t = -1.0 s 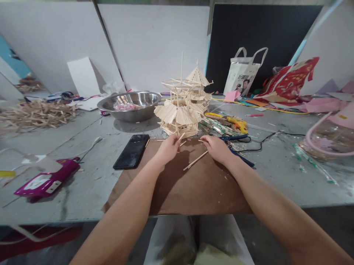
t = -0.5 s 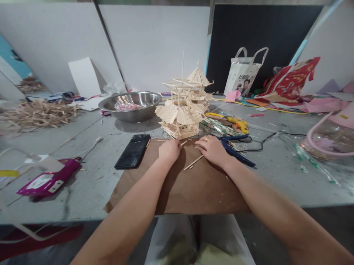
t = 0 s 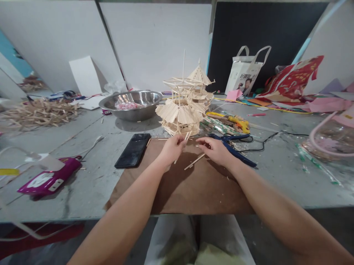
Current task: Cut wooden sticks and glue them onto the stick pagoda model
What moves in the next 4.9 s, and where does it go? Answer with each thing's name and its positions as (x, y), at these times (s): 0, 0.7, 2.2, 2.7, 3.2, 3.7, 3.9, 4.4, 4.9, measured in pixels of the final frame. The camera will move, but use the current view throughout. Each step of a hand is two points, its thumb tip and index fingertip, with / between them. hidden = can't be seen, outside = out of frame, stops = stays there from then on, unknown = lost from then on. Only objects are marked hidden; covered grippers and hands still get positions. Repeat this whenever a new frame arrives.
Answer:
long wooden stick: (195, 160) (195, 160) (195, 160) (195, 160) (194, 152) (193, 155) (192, 155) (186, 153) (193, 146)
short wooden stick: (185, 138) (193, 141) (184, 139) (186, 146) (191, 154) (191, 153) (185, 149) (184, 150) (190, 146)
medium wooden stick: (182, 149) (191, 153) (180, 143) (183, 151) (165, 157) stops
left hand: (186, 142)/(186, 145) (198, 145)/(196, 143) (183, 144)/(185, 147) (181, 149)/(182, 149) (194, 156)/(190, 157) (186, 158)/(184, 157) (179, 160)/(177, 160) (183, 157)/(181, 160) (193, 153)/(189, 157)
right hand: (201, 146)/(196, 141) (202, 146)/(195, 132) (202, 159)/(200, 157) (199, 160)/(200, 160) (198, 154)/(198, 151) (200, 152)/(200, 146) (202, 150)/(202, 144) (209, 139)/(210, 142) (202, 149)/(200, 145)

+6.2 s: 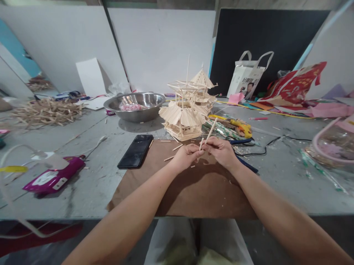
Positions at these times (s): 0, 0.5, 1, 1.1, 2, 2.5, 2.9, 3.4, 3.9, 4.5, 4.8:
blue cutting shears: (239, 158) (239, 158) (239, 158) (239, 158) (223, 147) (226, 132) (228, 123) (225, 127) (221, 131) (209, 140) (209, 140)
long wooden stick: (207, 140) (205, 138) (204, 137) (204, 137) (191, 136) (197, 135) (195, 135) (196, 136) (196, 130) (202, 131) (202, 131)
short wooden stick: (201, 144) (201, 145) (201, 144) (201, 144) (191, 141) (195, 142) (193, 140) (195, 141) (192, 139) stops
left hand: (204, 152)/(201, 161) (204, 154)/(200, 161) (202, 155)/(201, 160) (202, 155)/(202, 160) (195, 147)/(196, 151) (197, 152)/(197, 157) (198, 150)/(199, 152) (201, 151)/(199, 155) (193, 146)/(191, 153) (188, 146)/(187, 148) (188, 146)/(188, 146)
right hand: (203, 147)/(200, 146) (200, 147)/(196, 147) (200, 147)/(198, 150) (200, 147)/(198, 150) (226, 154)/(228, 151) (228, 140)/(230, 135) (225, 134)/(228, 137) (221, 140)/(214, 137) (217, 141)/(216, 132) (214, 151)/(210, 135) (214, 150)/(210, 136)

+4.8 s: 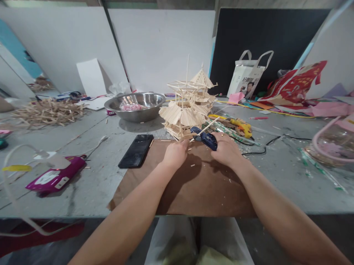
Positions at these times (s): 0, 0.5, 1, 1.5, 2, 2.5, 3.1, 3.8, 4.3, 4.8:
blue cutting shears: (209, 139) (209, 139) (209, 139) (208, 139) (207, 140) (213, 142) (224, 159) (224, 159) (223, 159) (221, 151)
long wooden stick: (202, 131) (202, 131) (203, 131) (203, 131) (203, 131) (203, 136) (205, 148) (204, 149) (204, 147) (205, 138)
short wooden stick: (192, 140) (192, 140) (193, 140) (193, 140) (193, 140) (197, 142) (201, 152) (200, 152) (200, 151) (200, 144)
left hand: (188, 146)/(188, 146) (188, 146)/(186, 148) (188, 146)/(187, 147) (190, 147)/(188, 148) (190, 147)/(187, 150) (194, 149)/(193, 151) (199, 158)/(195, 161) (199, 158)/(195, 161) (199, 157)/(195, 160) (197, 151)/(196, 151)
right hand: (214, 150)/(210, 135) (213, 150)/(209, 135) (213, 149)/(209, 138) (214, 150)/(210, 142) (211, 150)/(211, 144) (208, 145)/(214, 151) (210, 144)/(220, 161) (210, 145)/(220, 161) (210, 145)/(220, 162) (220, 157)/(217, 157)

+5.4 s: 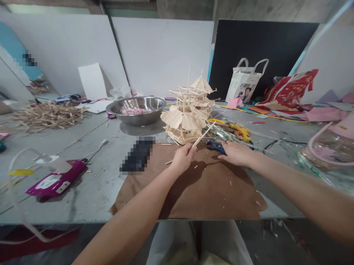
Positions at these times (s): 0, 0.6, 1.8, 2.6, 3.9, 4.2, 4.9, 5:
long wooden stick: (202, 137) (201, 148) (212, 146) (210, 147) hidden hidden hidden hidden
short wooden stick: (195, 144) (195, 151) (184, 140) (187, 150) (189, 143) (190, 144) (187, 139) (186, 140)
pair of wooden chopsticks: hidden hidden hidden hidden hidden (219, 128) (199, 135) (191, 147)
clear and green chopstick wrapper: hidden hidden hidden hidden hidden (219, 128) (201, 137) (192, 148)
left hand: (196, 148)/(195, 153) (195, 153)/(193, 155) (183, 145)/(182, 149) (183, 154)/(181, 155) (185, 147)/(184, 150) (186, 148)/(185, 151) (192, 143)/(191, 135) (192, 143)/(192, 139)
right hand: (220, 156)/(221, 146) (207, 145)/(207, 144) (214, 148)/(212, 149) (215, 144)/(212, 143) unknown

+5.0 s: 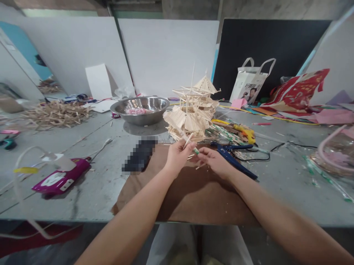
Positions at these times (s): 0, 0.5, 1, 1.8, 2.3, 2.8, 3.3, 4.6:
short wooden stick: (188, 141) (201, 156) (199, 150) (199, 150) (192, 144) (189, 145) (198, 154) (203, 159)
pair of wooden chopsticks: (194, 148) (201, 157) (220, 141) (219, 140) (239, 137) (254, 128) (221, 151) (221, 150)
clear and green chopstick wrapper: (195, 149) (203, 159) (214, 147) (214, 147) (212, 143) (206, 136) (211, 131) (273, 144)
left hand: (194, 144)/(194, 139) (208, 158)/(199, 170) (204, 154)/(197, 165) (204, 154)/(198, 163) (198, 147)/(193, 158) (194, 145)/(192, 155) (202, 156)/(200, 158) (206, 158)/(201, 165)
right hand: (198, 155)/(195, 156) (216, 140)/(209, 144) (228, 133)/(223, 137) (228, 133)/(222, 136) (266, 128)/(260, 132) (254, 129)/(251, 130) (213, 151)/(205, 146) (227, 136)/(220, 147)

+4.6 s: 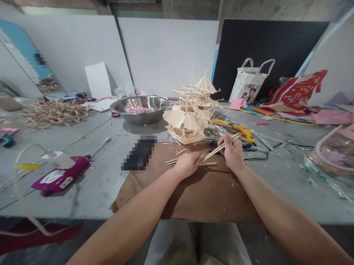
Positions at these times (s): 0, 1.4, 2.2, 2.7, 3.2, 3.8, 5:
short wooden stick: (201, 158) (201, 152) (200, 153) (200, 154) (199, 154) (203, 151) (200, 148)
pair of wooden chopsticks: (220, 149) (212, 143) (206, 139) (204, 141) (203, 142) (212, 139) (201, 142)
left hand: (204, 157)/(200, 164) (204, 157)/(205, 161) (208, 162)/(210, 162) (209, 161)/(211, 162) (209, 162)/(212, 164) (202, 156)/(201, 150) (203, 152)/(206, 150)
right hand: (225, 135)/(219, 146) (206, 149)/(204, 147) (203, 151)/(201, 152) (202, 151)/(201, 152) (202, 153)/(200, 155) (209, 144)/(207, 145) (201, 155)/(201, 159)

